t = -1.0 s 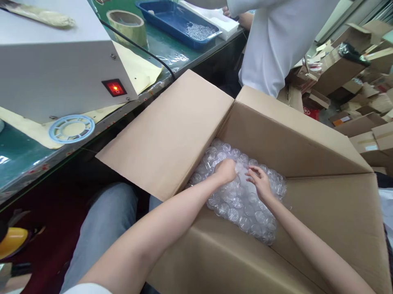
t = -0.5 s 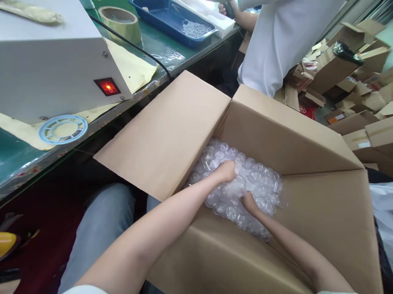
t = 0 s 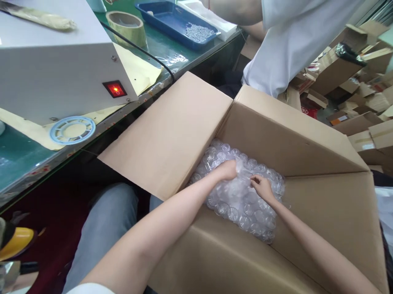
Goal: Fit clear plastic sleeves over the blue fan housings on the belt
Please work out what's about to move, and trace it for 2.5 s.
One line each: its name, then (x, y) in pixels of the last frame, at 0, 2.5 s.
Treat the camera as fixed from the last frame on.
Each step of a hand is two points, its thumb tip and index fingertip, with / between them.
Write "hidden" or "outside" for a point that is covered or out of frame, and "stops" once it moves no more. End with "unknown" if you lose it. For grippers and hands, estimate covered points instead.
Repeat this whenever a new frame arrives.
plastic bag of clear sleeves: (239, 190) (240, 182)
right hand: (246, 176)/(248, 178) (227, 183)/(226, 181)

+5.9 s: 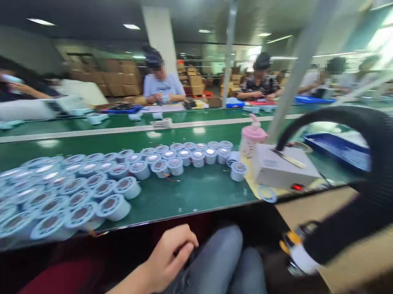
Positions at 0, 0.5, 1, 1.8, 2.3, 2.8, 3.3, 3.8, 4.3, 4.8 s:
blue fan housing: hidden (159, 174) (172, 229) (201, 253) (202, 257) (198, 268) (196, 272) (198, 279) outside outside
clear plastic sleeve: hidden hidden hidden (215, 261) (214, 265) (208, 272) (203, 276) (206, 283) outside outside
left hand: (192, 246)/(196, 253) (154, 182)/(168, 168) (173, 206)/(178, 218) (201, 290)/(214, 240) (195, 277)/(212, 235) outside/(208, 242) outside/(207, 246) outside/(208, 253) outside outside

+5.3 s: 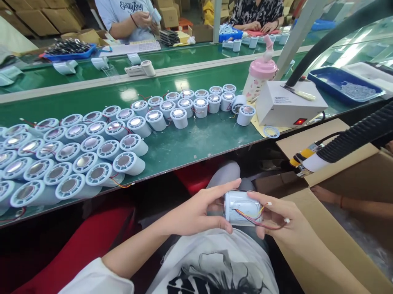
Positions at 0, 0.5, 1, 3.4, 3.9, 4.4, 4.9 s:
blue fan housing: (242, 208) (230, 208) (229, 216) (146, 97) (164, 90) stops
clear plastic sleeve: (247, 208) (233, 208) (232, 217) (147, 98) (165, 92) stops
blue fan housing: (179, 118) (179, 118) (179, 118) (179, 118) (171, 121) (215, 170) (241, 187)
clear plastic sleeve: hidden hidden hidden hidden hidden (262, 204) (254, 193)
left hand: (238, 234)/(243, 181) (226, 238)/(235, 191) (221, 254)/(229, 210) (160, 86)/(155, 82) (181, 118)/(175, 117) (210, 157)/(220, 167) (250, 204)/(248, 180)
right hand: (251, 224)/(246, 198) (266, 203)/(256, 192) (315, 223)/(314, 221) unknown

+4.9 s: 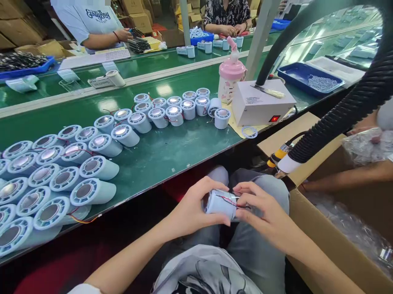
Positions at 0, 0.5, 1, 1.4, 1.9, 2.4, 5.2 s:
blue fan housing: (221, 205) (221, 203) (227, 211) (227, 214) (227, 216) (226, 210) (145, 86)
clear plastic sleeve: (237, 207) (232, 205) (236, 211) (235, 215) (235, 217) (232, 211) (145, 88)
left hand: (232, 223)/(229, 194) (227, 217)/(227, 185) (230, 242)/(235, 191) (228, 244)/(235, 194) (226, 247)/(235, 197) (230, 235)/(231, 193) (194, 182)/(192, 171)
right hand: (236, 212)/(238, 218) (239, 221)/(235, 201) (246, 226)/(239, 200) (247, 216)/(239, 199) (245, 195)/(240, 209) (245, 202)/(238, 200) (246, 223)/(234, 202)

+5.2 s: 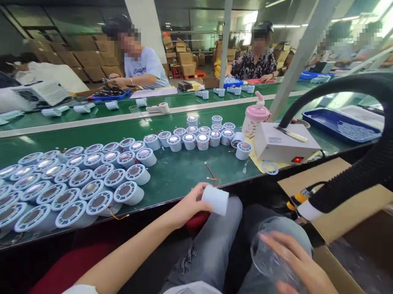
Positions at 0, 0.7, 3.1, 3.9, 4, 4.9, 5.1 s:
blue fan housing: (215, 199) (230, 244) (179, 198) (231, 231) (235, 231) (237, 239) (237, 239)
clear plastic sleeve: (272, 256) (253, 238) (240, 242) (246, 237) (247, 235) (248, 243) (248, 243)
left hand: (215, 202)/(213, 191) (243, 241)/(243, 239) (179, 179)/(188, 185) (236, 261)/(243, 221) (237, 257)/(244, 217) (233, 273)/(246, 219) (232, 275)/(246, 221)
right hand: (262, 264)/(251, 234) (252, 250)/(249, 253) (242, 255)/(230, 229) (248, 226)/(261, 245) (252, 221)/(262, 243) (252, 256)/(248, 227) (252, 253)/(248, 228)

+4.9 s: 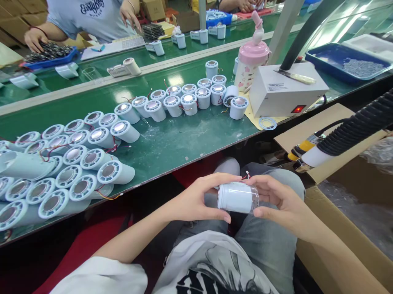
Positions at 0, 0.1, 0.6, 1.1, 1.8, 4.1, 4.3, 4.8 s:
blue fan housing: (235, 198) (235, 198) (234, 199) (236, 200) (238, 197) (179, 73) stops
clear plastic sleeve: (246, 199) (246, 200) (245, 200) (245, 201) (244, 199) (180, 75) stops
blue fan housing: hidden hidden hidden hidden hidden (188, 166) (213, 196) (229, 191)
clear plastic sleeve: hidden hidden hidden hidden hidden hidden (234, 179) (246, 196)
left hand: (234, 227)/(243, 179) (233, 229)/(243, 180) (232, 229)/(244, 182) (230, 226)/(247, 186) (236, 220)/(242, 176) (189, 168)/(185, 160) (217, 171)/(223, 186) (242, 209)/(241, 177)
right hand: (250, 210)/(245, 185) (251, 207)/(245, 186) (251, 187)/(244, 189) (247, 180)/(237, 206) (249, 212)/(242, 188) unknown

